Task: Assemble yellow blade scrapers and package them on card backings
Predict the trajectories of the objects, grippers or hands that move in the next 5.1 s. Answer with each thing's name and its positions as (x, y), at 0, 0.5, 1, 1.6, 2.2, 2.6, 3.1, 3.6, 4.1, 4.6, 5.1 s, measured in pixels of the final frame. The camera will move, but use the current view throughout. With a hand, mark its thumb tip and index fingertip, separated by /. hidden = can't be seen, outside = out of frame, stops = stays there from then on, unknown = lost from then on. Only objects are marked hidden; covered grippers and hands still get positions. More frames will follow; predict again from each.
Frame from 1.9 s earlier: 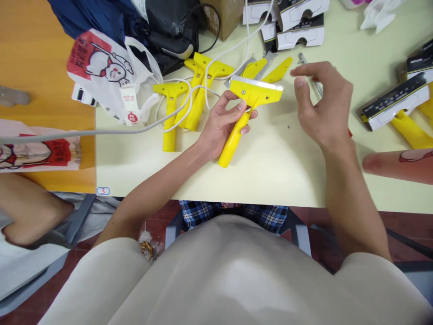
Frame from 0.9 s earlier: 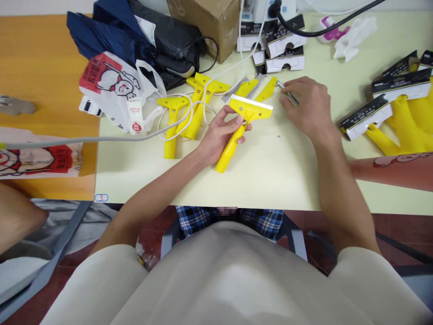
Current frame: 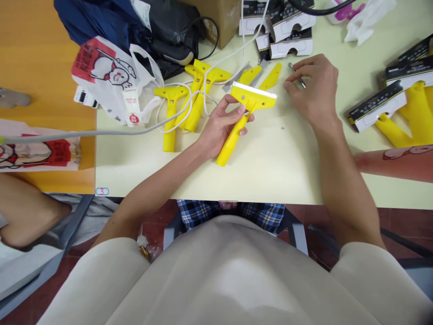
right hand: (288, 84)/(283, 82) (289, 86)/(287, 82) (304, 66)/(296, 61) (258, 113)/(253, 108) (264, 103)/(261, 103) (261, 105)/(266, 103) (261, 106)/(267, 107) (265, 105)/(265, 105) (262, 104)/(264, 103) (265, 112)/(270, 96) (263, 107)/(264, 97)

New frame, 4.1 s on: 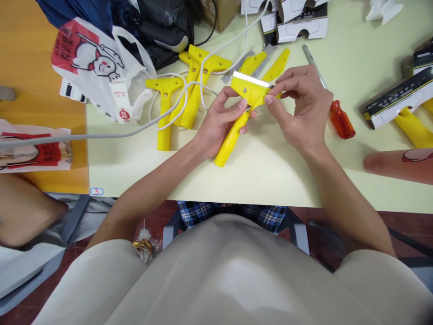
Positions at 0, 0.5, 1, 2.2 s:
right hand: (265, 98)/(268, 97) (270, 107)/(275, 88) (267, 101)/(268, 89) (324, 139)/(350, 117)

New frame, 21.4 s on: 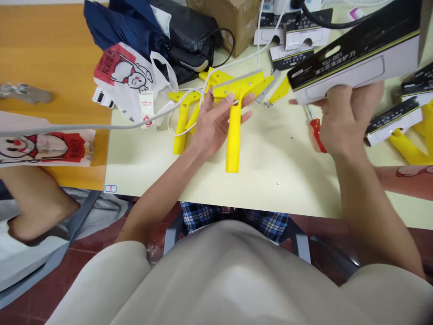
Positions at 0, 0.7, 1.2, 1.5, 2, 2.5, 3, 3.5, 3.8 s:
yellow blade scraper: (235, 110) (231, 107) (232, 107) (230, 105) (208, 86) (218, 90) (221, 90) (218, 89) (217, 89)
black and white card backing: (355, 56) (280, 130) (262, 163) (254, 168) (261, 152) (264, 143) (273, 129) (268, 138) (263, 142)
small metal screw: (251, 84) (240, 72) (239, 68) (235, 66) (195, 52) (201, 55) (201, 55) (197, 51) (196, 48)
left hand: (231, 95)/(228, 91) (225, 92)/(225, 61) (225, 91)/(222, 53) (222, 91)/(217, 53) (192, 74)/(170, 38) (206, 78)/(179, 60) (211, 80)/(195, 48) (202, 72)/(202, 54) (203, 74)/(200, 53)
right hand: (324, 76)/(331, 60) (278, 132)/(269, 121) (254, 166)/(247, 157) (250, 170)/(249, 146) (263, 178)/(271, 138) (257, 167)/(271, 128) (264, 151)/(287, 110) (261, 162)/(282, 119) (256, 164)/(268, 137)

